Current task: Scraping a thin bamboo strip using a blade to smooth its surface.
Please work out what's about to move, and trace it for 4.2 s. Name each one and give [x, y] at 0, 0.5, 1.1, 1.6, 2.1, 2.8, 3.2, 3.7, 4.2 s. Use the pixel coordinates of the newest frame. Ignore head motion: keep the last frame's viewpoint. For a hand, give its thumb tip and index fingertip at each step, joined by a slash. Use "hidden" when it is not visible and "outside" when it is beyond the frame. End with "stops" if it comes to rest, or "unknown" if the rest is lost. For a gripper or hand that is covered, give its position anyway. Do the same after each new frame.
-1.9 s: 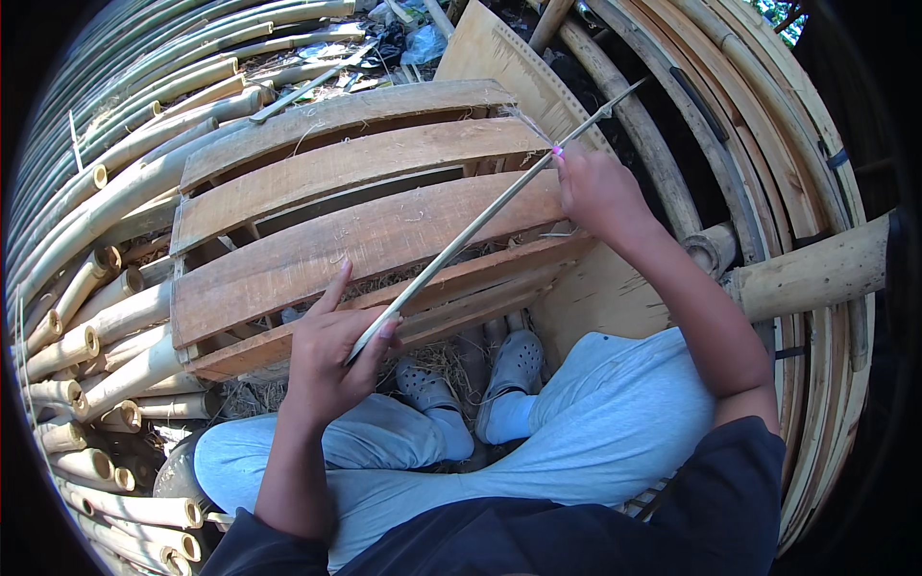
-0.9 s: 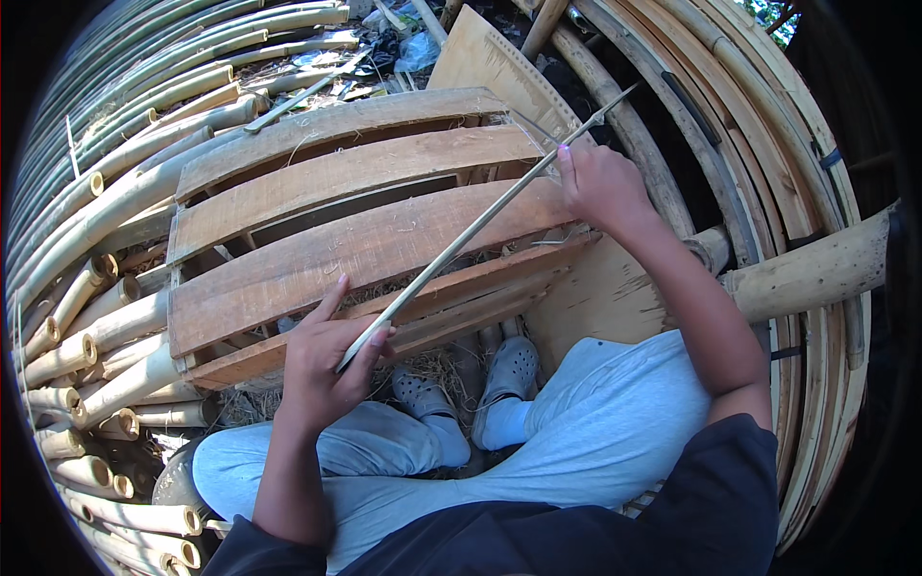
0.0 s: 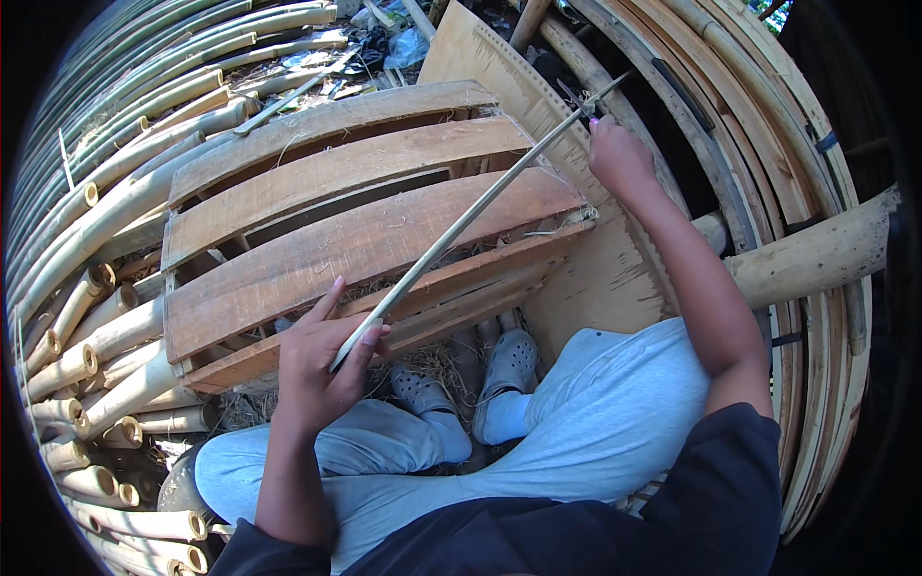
knife with pink handle: [591, 120] [606, 126] [563, 138] [585, 107] [596, 101] [583, 109] [582, 112] [592, 110] [603, 102]
right hand: [591, 123]/[603, 133] [610, 143]/[621, 146] [571, 153]/[585, 150] [584, 115]/[590, 117] [594, 110]/[604, 117] [588, 118]/[590, 117] [590, 123]/[591, 124] [591, 121]/[594, 124] [600, 106]/[607, 110]

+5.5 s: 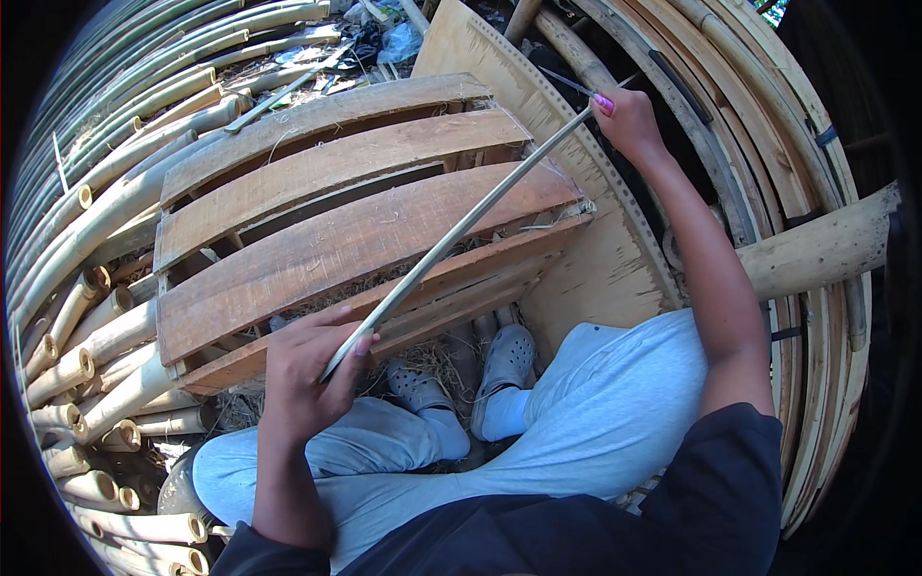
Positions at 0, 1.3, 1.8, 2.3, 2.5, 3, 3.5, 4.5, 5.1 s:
thin bamboo strip: [461, 228] [461, 232] [451, 225] [445, 221] [456, 220] [455, 221] [468, 216] [487, 216] [487, 219]
knife with pink handle: [595, 96] [584, 64] [513, 151] [588, 213] [556, 179] [667, 130] [481, 227] [420, 277] [439, 266]
left hand: [364, 336]/[371, 333] [364, 337]/[376, 334] [358, 330]/[358, 335] [349, 320]/[357, 319] [359, 318]/[366, 319] [358, 327]/[375, 318] [369, 326]/[377, 326] [392, 328]/[399, 330] [392, 337]/[390, 346]
right hand: [592, 98]/[602, 104] [572, 38]/[545, 64] [524, 150]/[533, 153] [592, 213]/[613, 233] [561, 187]/[573, 212] [666, 128]/[669, 141] [491, 241]/[511, 234] [445, 276]/[468, 274] [457, 277]/[475, 271]

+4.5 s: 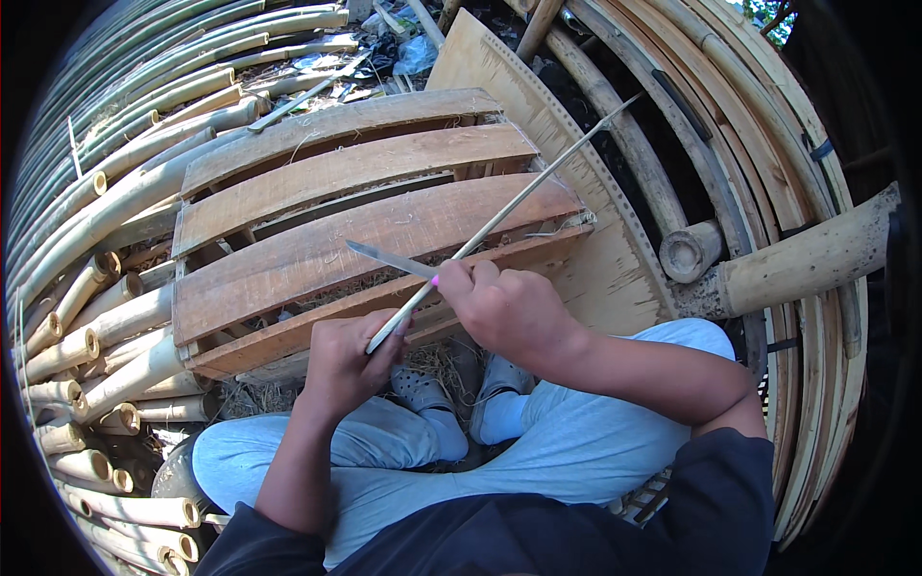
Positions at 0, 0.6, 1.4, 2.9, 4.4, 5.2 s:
knife with pink handle: [429, 275] [447, 266] [512, 204] [521, 192] [560, 152] [582, 140]
left hand: [400, 321]/[406, 325] [400, 331]/[397, 340] [397, 326]/[385, 354] [381, 305]/[400, 299] stops
right hand: [453, 275]/[473, 275] [463, 278]/[480, 272] [521, 215]/[532, 212] [520, 221]/[531, 220] [568, 165]/[576, 165] [586, 158]/[592, 156]

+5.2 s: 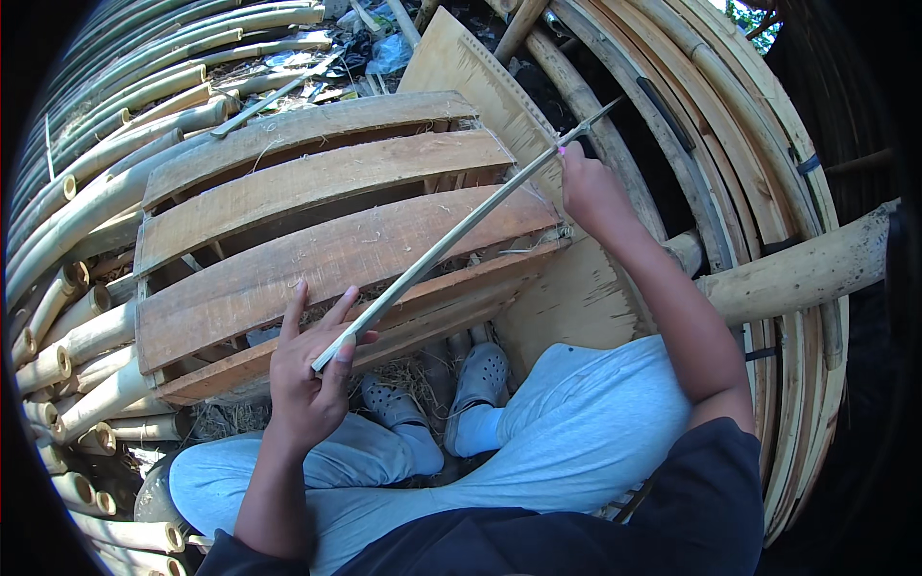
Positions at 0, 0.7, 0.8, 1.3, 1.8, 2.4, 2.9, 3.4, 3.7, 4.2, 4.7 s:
knife with pink handle: [559, 147] [577, 139] [533, 158] [566, 144] [591, 143] [598, 114] [577, 134] [579, 136] [576, 136] [597, 122] [614, 114]
left hand: [349, 335]/[370, 327] [351, 335]/[370, 326] [346, 340]/[364, 330] [353, 339]/[371, 328] [352, 337]/[373, 329] [339, 335]/[363, 329] [339, 335]/[363, 330] [343, 335]/[364, 328] [334, 335]/[346, 296] [339, 335]/[363, 332] [341, 335]/[366, 334]
right hand: [563, 166]/[569, 164] [576, 155]/[585, 155] [553, 166]/[562, 165] [581, 170]/[581, 157] [596, 160]/[602, 160] [590, 125]/[603, 120] [584, 146]/[582, 145] [580, 150]/[579, 151] [577, 150]/[580, 156] [587, 125]/[594, 128] [595, 124]/[600, 141]

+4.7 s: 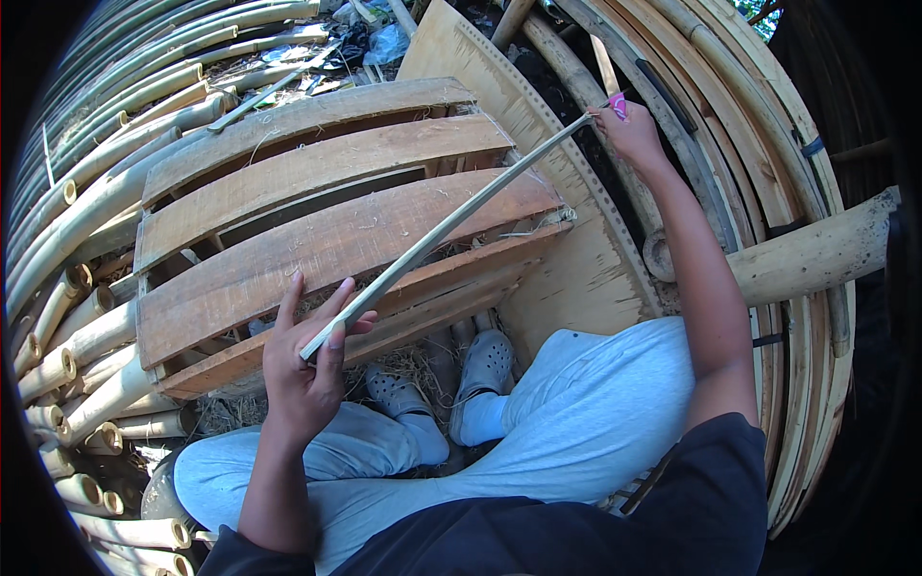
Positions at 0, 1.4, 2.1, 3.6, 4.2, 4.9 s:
thin bamboo strip: [451, 219] [445, 217] [398, 185] [441, 214] [442, 214] [448, 210]
knife with pink handle: [615, 98] [647, 89] [550, 128] [448, 220] [484, 173] [514, 154]
left hand: [340, 320]/[366, 320] [329, 316]/[344, 284] [218, 293]/[252, 280] [330, 320]/[343, 333] [331, 323]/[351, 338] [328, 316]/[350, 341]
right hand: [595, 108]/[602, 125] [627, 79]/[613, 102] [565, 147]/[575, 150] [466, 235]/[473, 228] [486, 193]/[503, 192] [513, 171]/[528, 172]

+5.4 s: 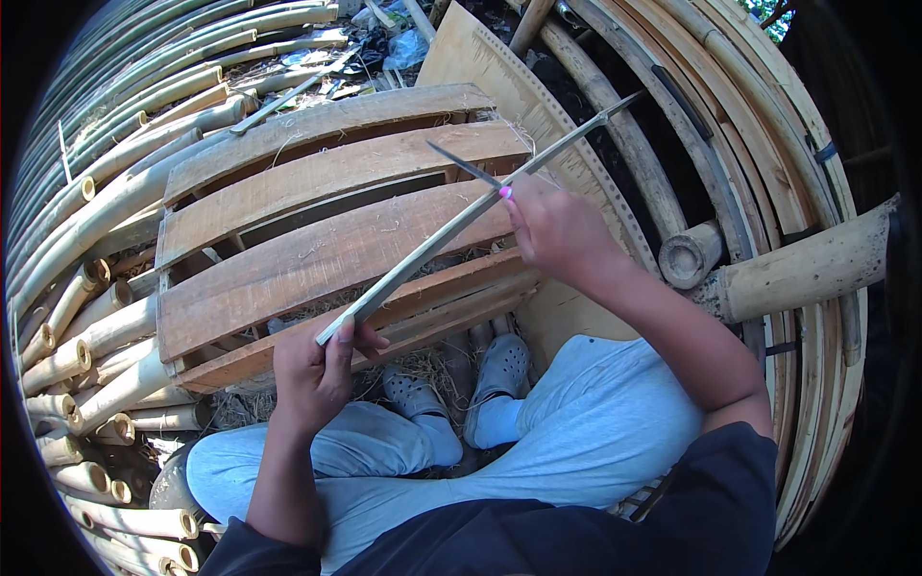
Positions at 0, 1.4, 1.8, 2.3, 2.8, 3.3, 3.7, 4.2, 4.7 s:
thin bamboo strip: [462, 219] [466, 212] [463, 210] [465, 212] [471, 204] [463, 217] [454, 219] [456, 214] [454, 189]
knife with pink handle: [501, 189] [533, 177] [532, 171] [484, 208] [551, 145] [557, 155] [548, 159] [569, 200] [573, 169]
left hand: [347, 317]/[368, 340] [338, 313]/[369, 334] [338, 307]/[369, 328] [334, 307]/[364, 327] [336, 303]/[366, 324] [350, 316]/[362, 330] [332, 317]/[333, 317] [331, 303]/[341, 325] [332, 278]/[352, 295]
right hand: [521, 187]/[538, 190] [529, 180]/[544, 183] [527, 180]/[546, 181] [497, 204]/[515, 201] [552, 156]/[567, 158] [556, 167]/[565, 171] [548, 170]/[557, 174] [564, 210]/[569, 211] [581, 184]/[589, 196]

